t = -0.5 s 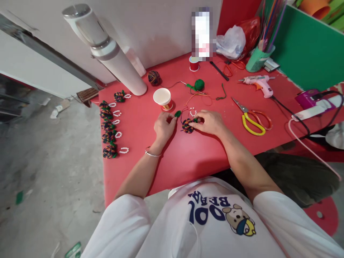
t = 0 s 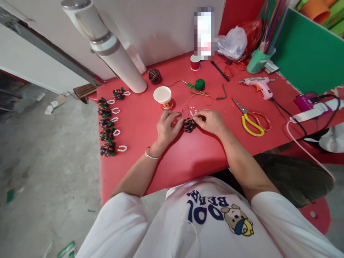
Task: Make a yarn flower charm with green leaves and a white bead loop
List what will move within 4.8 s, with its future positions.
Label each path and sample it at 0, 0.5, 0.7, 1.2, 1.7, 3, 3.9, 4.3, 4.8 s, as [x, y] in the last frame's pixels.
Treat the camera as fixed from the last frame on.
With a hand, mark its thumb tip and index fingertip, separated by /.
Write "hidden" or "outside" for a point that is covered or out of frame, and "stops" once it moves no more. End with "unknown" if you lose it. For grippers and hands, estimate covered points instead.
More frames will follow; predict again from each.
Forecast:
multicolored yarn flower: [189, 125] [180, 120] [176, 118] [178, 120] [177, 121] [176, 128] [181, 130] [184, 127] [186, 132]
yellow-handled scissors: [248, 120] [248, 120] [248, 120] [245, 116] [228, 121] [222, 124] stops
right hand: [193, 118]/[194, 120] [206, 107]/[206, 112] [228, 108]/[225, 107] [251, 124]/[253, 112] [223, 128]/[230, 112] [183, 126]/[176, 120] [185, 126]/[185, 129] [185, 122]/[186, 128] [186, 121]/[188, 126]

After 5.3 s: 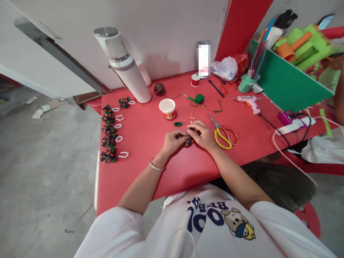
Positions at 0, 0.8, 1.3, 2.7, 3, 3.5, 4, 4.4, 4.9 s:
white bead loop: [193, 121] [192, 123] [187, 122] [186, 133] [188, 137] stops
thin red-orange thread: [195, 108] [195, 108] [193, 107] [189, 112] [189, 113] [190, 113] [190, 112] [190, 113] [194, 118]
right hand: [188, 129]/[186, 129] [193, 121]/[192, 120] [188, 120]/[186, 113] [185, 134]/[186, 131] [189, 134]/[188, 134] [188, 135]/[188, 133] [190, 132]/[188, 134] [186, 134]/[186, 135] [191, 128]/[193, 132]

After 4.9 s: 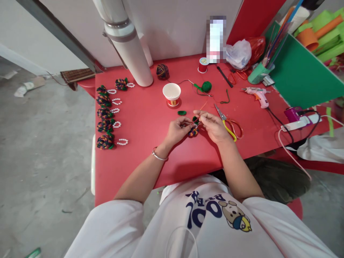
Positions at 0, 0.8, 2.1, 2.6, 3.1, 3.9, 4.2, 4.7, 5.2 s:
yellow-handled scissors: [225, 123] [225, 123] [225, 123] [226, 125] [227, 129] [220, 135] [219, 136] [214, 139] [218, 136]
thin red-orange thread: [203, 107] [208, 100] [189, 103] [191, 102] stops
left hand: [196, 126]/[192, 123] [194, 128]/[197, 127] [191, 119]/[188, 124] [189, 122]/[192, 119] [190, 119]/[191, 120] [196, 116]/[192, 118] [197, 116]/[192, 117] [197, 116]/[193, 117] [196, 124]/[198, 123]
right hand: [199, 117]/[200, 122] [218, 84]/[212, 92] [193, 99]/[193, 95] [231, 134]/[227, 124] [224, 133]/[226, 120] [214, 143]/[207, 134] [213, 144]/[205, 135] [208, 149]/[201, 136] [212, 145]/[203, 132]

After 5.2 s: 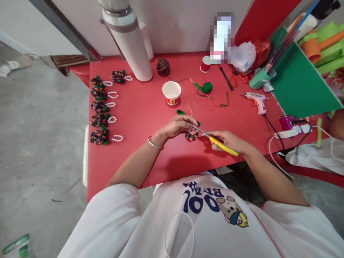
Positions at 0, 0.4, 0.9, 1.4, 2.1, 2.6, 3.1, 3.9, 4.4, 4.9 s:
yellow-handled scissors: [214, 140] [213, 142] [206, 141] [234, 127] [236, 130] stops
red and white paper cup: [172, 93] [172, 93] [172, 93] [172, 93] [172, 93] [172, 93] [170, 92] [190, 62] [193, 64] [193, 64]
thin red-orange thread: [192, 103] [193, 104] [192, 104] [195, 105] [193, 101] [180, 80] hidden hidden hidden hidden
left hand: [193, 126]/[196, 125] [197, 124]/[192, 127] [199, 124]/[193, 129] [189, 112]/[187, 114] [185, 115]/[188, 113] [185, 115]/[189, 114] [185, 115]/[189, 113] [184, 112]/[187, 111] [183, 111]/[185, 109] [178, 129]/[183, 123]
right hand: [207, 148]/[200, 134] [205, 149]/[199, 136] [196, 149]/[193, 137] [236, 131]/[237, 121] [194, 105]/[194, 101] [178, 69]/[181, 68] [169, 101]/[164, 72] [184, 69]/[190, 49] [195, 106]/[191, 103] [199, 123]/[196, 124]

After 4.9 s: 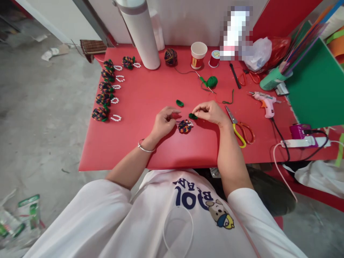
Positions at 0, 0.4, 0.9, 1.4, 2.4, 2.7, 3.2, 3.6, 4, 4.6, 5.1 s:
left hand: [175, 120]/[180, 114] [178, 124]/[184, 119] [181, 121]/[180, 122] [184, 118]/[178, 120] [188, 116]/[180, 119] [188, 116]/[182, 119] [189, 118]/[184, 119] [192, 118]/[184, 119] [190, 115]/[183, 117] [189, 114]/[183, 119] [190, 119]/[186, 119]
right hand: [195, 115]/[192, 116] [192, 121]/[191, 120] [183, 126]/[185, 128] [183, 118]/[183, 118] [187, 123]/[188, 121] [186, 118]/[183, 118] [185, 118]/[182, 119] [182, 115]/[181, 114] [182, 113]/[180, 113] [181, 113]/[179, 114] [179, 113]/[178, 114]

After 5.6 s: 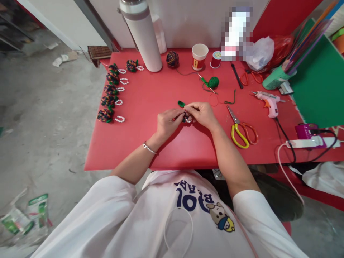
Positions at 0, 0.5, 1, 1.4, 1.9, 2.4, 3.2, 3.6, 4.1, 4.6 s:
left hand: [183, 114]/[187, 116] [184, 112]/[182, 114] [184, 110]/[181, 112] [184, 110]/[180, 112] [181, 111]/[174, 115] [184, 117]/[183, 117] [187, 113]/[181, 114] stops
right hand: [182, 105]/[183, 112] [185, 109]/[182, 106] [184, 113]/[182, 112] [190, 112]/[188, 114] [192, 113]/[191, 114] [186, 119]/[186, 120] [186, 111]/[188, 115] [187, 116]/[186, 116] [186, 113]/[181, 112] [184, 113]/[182, 114]

